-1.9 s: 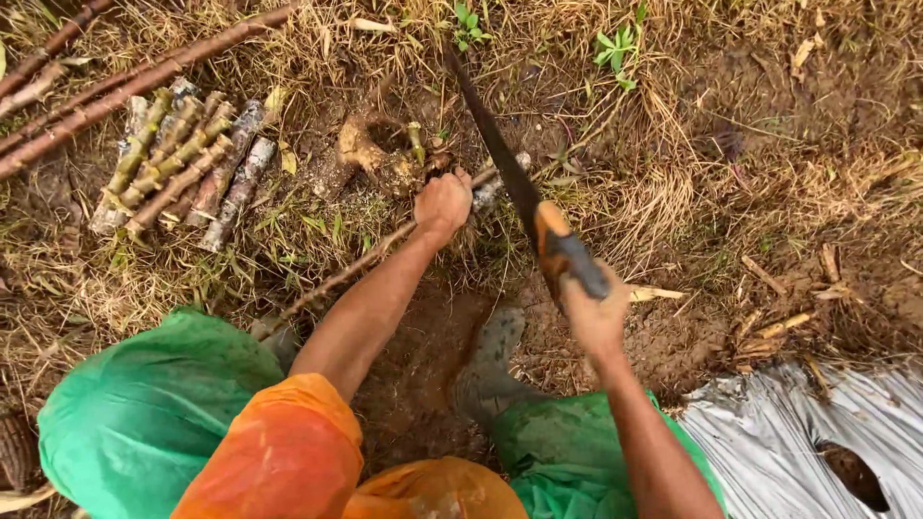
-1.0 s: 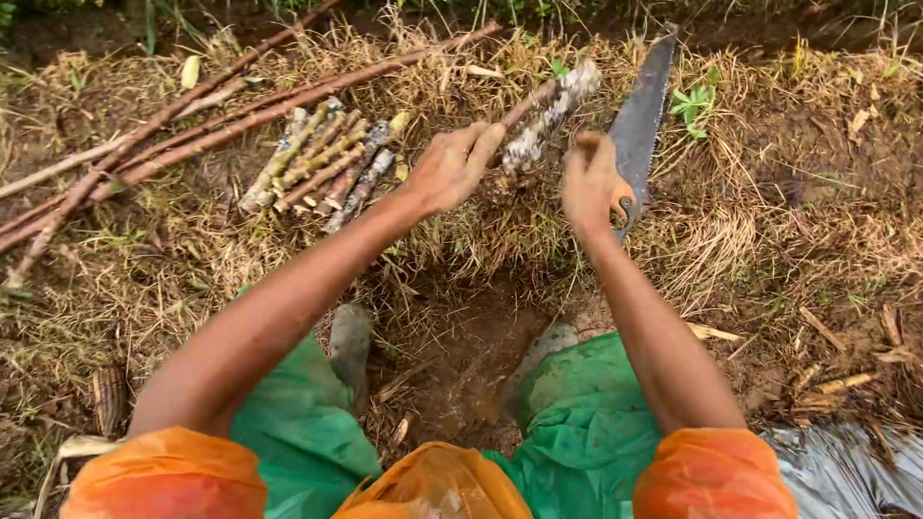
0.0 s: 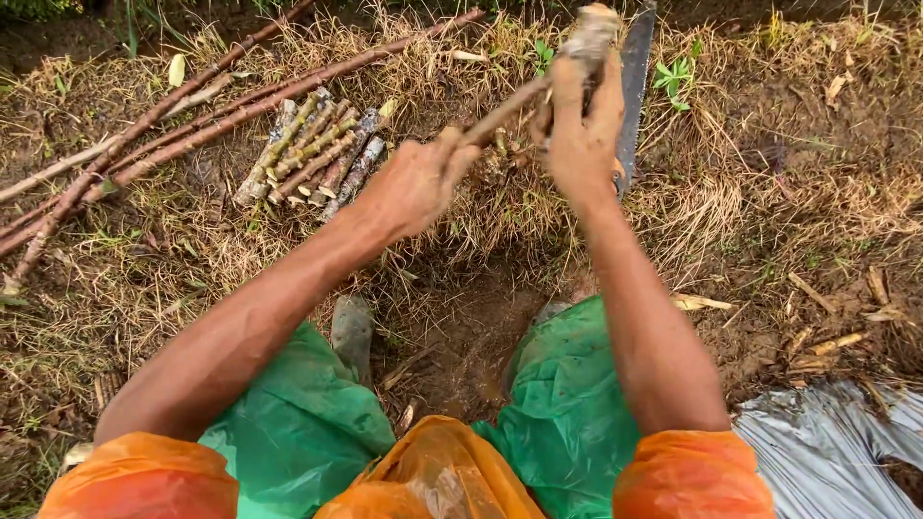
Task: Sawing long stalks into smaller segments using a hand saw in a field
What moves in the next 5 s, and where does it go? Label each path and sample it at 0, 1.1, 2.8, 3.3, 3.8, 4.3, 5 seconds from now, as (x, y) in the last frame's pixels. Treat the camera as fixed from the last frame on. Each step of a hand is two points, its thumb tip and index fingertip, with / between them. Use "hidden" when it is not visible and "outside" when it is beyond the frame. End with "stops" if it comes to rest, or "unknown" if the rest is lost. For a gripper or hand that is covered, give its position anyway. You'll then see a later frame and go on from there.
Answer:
long thin tan-green stalk: (490, 121) (468, 141) hidden (478, 144) (276, 230) (406, 135) (253, 243)
whitish-grey bark piece: (581, 50) (698, 160) stops
left hand: (469, 155)/(469, 156) (468, 155)/(460, 160) (631, 45)/outside (449, 181)/(446, 170) (411, 164)/(409, 157) (395, 158)/(393, 148) (399, 178)/(397, 173)
right hand: (568, 64)/(568, 52) (596, 98)/(589, 99) (378, 226)/(388, 159) (409, 184)/(389, 188) (561, 182)/(575, 175) (467, 165)/(491, 134) (493, 173)/(484, 140)

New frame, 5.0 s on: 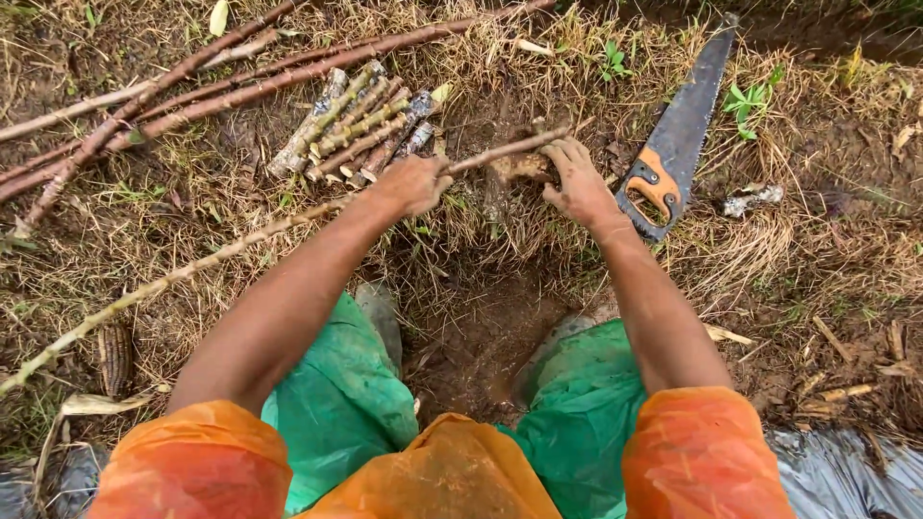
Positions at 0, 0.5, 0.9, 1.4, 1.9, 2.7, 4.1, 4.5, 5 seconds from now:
hand saw with orange and black handle: (681, 137) (681, 131) (684, 130) (719, 128) (695, 147) (665, 130) (712, 139) (702, 147) (671, 148)
long thin tan-green stalk: (288, 225) (320, 244) (340, 213) (368, 206) (402, 216) (508, 139) (528, 164) (526, 170) (519, 174)
muddy gnarled root stump: (519, 164) (534, 154) (534, 154) (534, 154) (534, 154) (534, 154) (603, 156) (609, 200) (636, 206)
flat pale wood sliver: hidden hidden hidden hidden hidden hidden hidden (555, 143) (550, 175)
left hand: (449, 177)/(445, 169) (463, 177)/(452, 178) (479, 177)/(465, 182) (498, 176)/(482, 176) (511, 189)/(487, 163) (498, 181)/(484, 149) (525, 178)/(514, 159) (523, 188)/(517, 175) (539, 192)/(517, 155)
right hand: (548, 186)/(543, 149) (631, 212)/(650, 201) (634, 211)/(656, 197) (708, 230)/(709, 232) (666, 227)/(670, 220) (656, 235)/(660, 226) (691, 234)/(700, 227) (696, 236)/(701, 233) (666, 233)/(675, 233)

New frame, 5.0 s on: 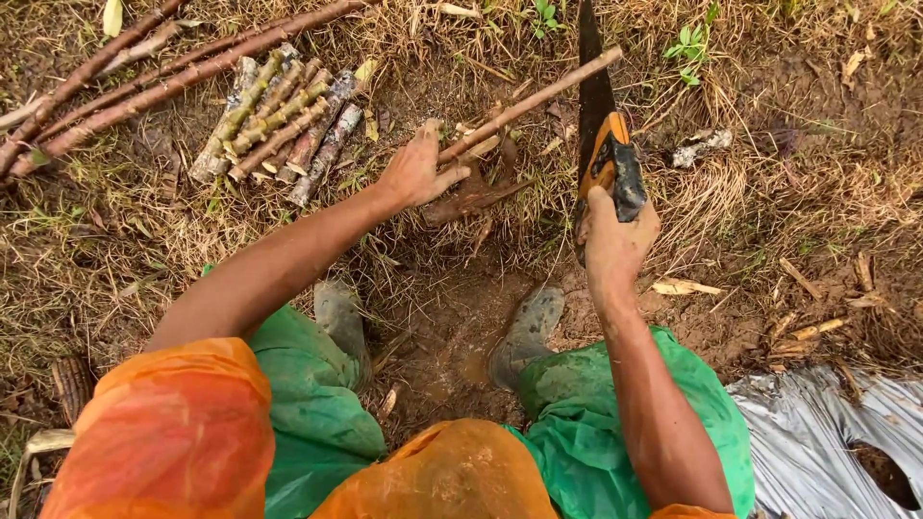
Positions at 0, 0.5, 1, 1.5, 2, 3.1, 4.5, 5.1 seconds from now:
hand saw with orange and black handle: (598, 104) (607, 103) (618, 100) (590, 106) (599, 110) (581, 108) stops
long thin tan-green stalk: (454, 150) (460, 132) (424, 89) (380, 58) (360, 131) (381, 78) (358, 95) (299, 92)
muddy gnarled root stump: (470, 193) (470, 193) (470, 193) (470, 193) (470, 193) (470, 193) (458, 104) (449, 145)
flat pale wood sliver: (480, 147) (463, 124) (439, 113) (439, 113) (440, 110) (368, 190) stops
left hand: (470, 167)/(445, 130) (474, 141)/(457, 130) (431, 93)/(401, 74) (378, 86)/(367, 48) (437, 182)/(421, 160) (381, 132)/(375, 87) (355, 128)/(353, 121) (320, 78)/(326, 61)
right hand: (598, 195)/(609, 194) (608, 198)/(617, 196) (613, 192)/(625, 202) (596, 196)/(612, 202) (600, 202)/(605, 203) (562, 199)/(573, 201) (507, 139)/(510, 123) (460, 105)/(473, 90)

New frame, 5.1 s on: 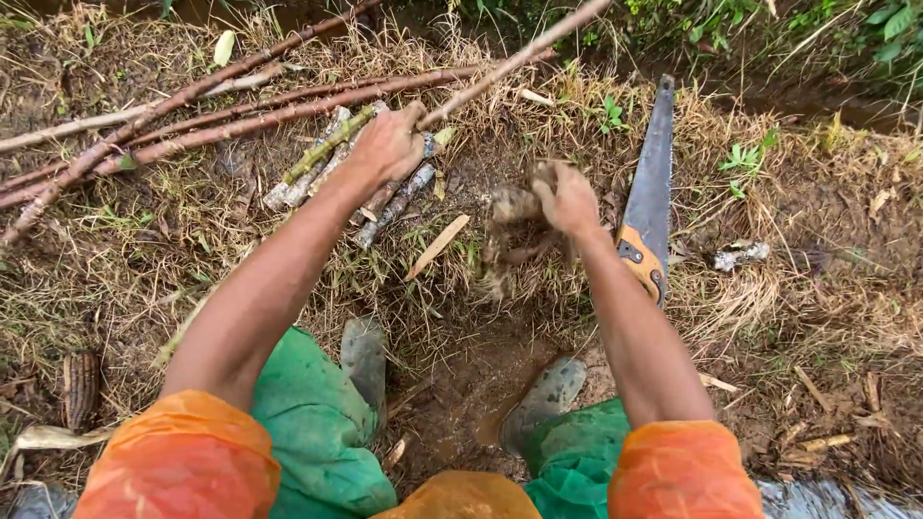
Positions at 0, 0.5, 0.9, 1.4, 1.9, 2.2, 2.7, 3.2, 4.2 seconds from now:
hand saw with orange and black handle: (649, 199) (649, 199) (647, 209) (672, 195) (616, 226) (608, 221) (682, 215) stops
long thin tan-green stalk: (389, 147) (329, 185) (336, 212) (379, 225) (369, 208) (362, 235) (382, 237) (382, 237) (369, 221)
short brown stalk segment: (352, 186) (352, 186) (352, 186) (352, 186) (352, 186) (352, 186) (381, 169) (415, 150) (578, 183)
left hand: (413, 139)/(420, 125) (463, 183)/(439, 188) (461, 188)/(436, 192) (483, 195)/(470, 189) (508, 182)/(488, 186) (504, 189)/(485, 193) (388, 164)/(383, 157) (428, 161)/(429, 145) (502, 196)/(490, 199)
right hand: (532, 182)/(544, 170) (567, 227)/(574, 218) (600, 288)/(620, 281) (654, 263)/(658, 272) (646, 339)/(658, 339) (632, 327)/(639, 327) (627, 282)/(646, 279) (580, 237)/(586, 215) (551, 188)/(537, 183)

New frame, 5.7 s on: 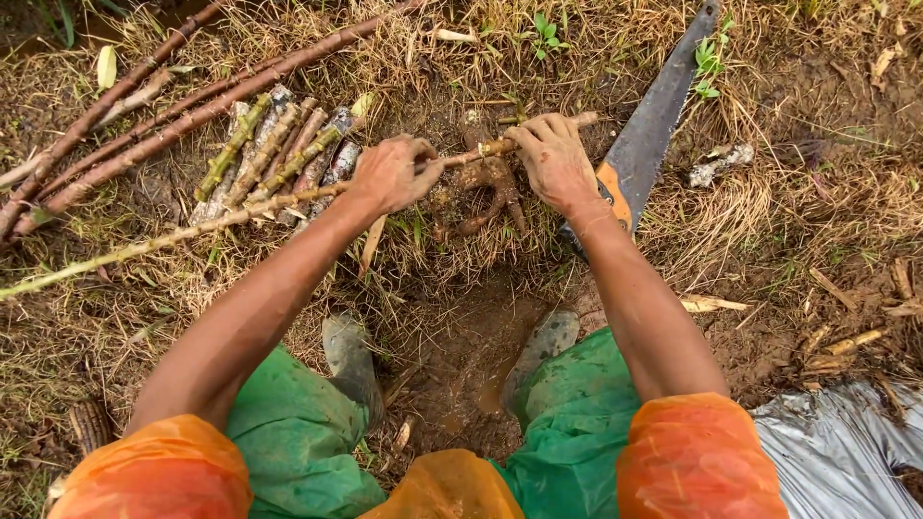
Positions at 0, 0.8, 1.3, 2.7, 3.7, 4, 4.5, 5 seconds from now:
hand saw with orange and black handle: (643, 137) (643, 137) (641, 157) (533, 218) (518, 211) (515, 209) stops
long thin tan-green stalk: (303, 196) (302, 190) (291, 217) (292, 175) (298, 163) (308, 167) (306, 174) (311, 151)
short brown stalk segment: (537, 134) (602, 90) (617, 98) stops
left hand: (440, 161)/(429, 160) (475, 159)/(467, 162) (475, 157)/(468, 159) (479, 172)/(474, 166) (477, 164)/(469, 167) (475, 153)/(468, 153) (470, 170)/(474, 161) (472, 154)/(468, 154)
right hand: (519, 149)/(509, 137) (586, 95)/(599, 46) (562, 261)/(582, 240) (546, 340)/(548, 354) (533, 332)/(535, 340) (519, 334)/(533, 334) (526, 334)/(528, 342) (514, 341)/(538, 343)

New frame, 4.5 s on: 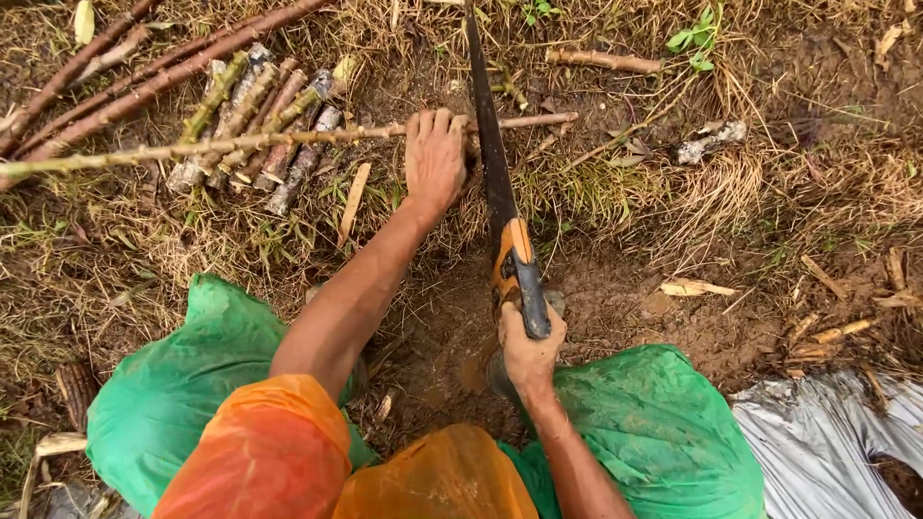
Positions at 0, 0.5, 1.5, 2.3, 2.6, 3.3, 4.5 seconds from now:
hand saw with orange and black handle: (496, 173) (495, 180) (494, 153) (485, 182) (488, 190) (490, 214) (482, 201)
long thin tan-green stalk: (288, 138) (295, 115) (294, 120) (289, 119) (288, 112) (296, 108) (299, 114)
left hand: (454, 138)/(459, 130) (457, 122)/(455, 123) (465, 125)/(453, 132) (456, 119)/(450, 133) (464, 120)/(454, 130) (466, 123)/(456, 136) (458, 117)/(448, 131)
right hand: (504, 305)/(506, 313) (493, 313)/(519, 316) (500, 268)/(502, 282) (487, 303)/(485, 317) (489, 311)/(484, 328) (485, 344)/(495, 369) (464, 317)/(470, 330)

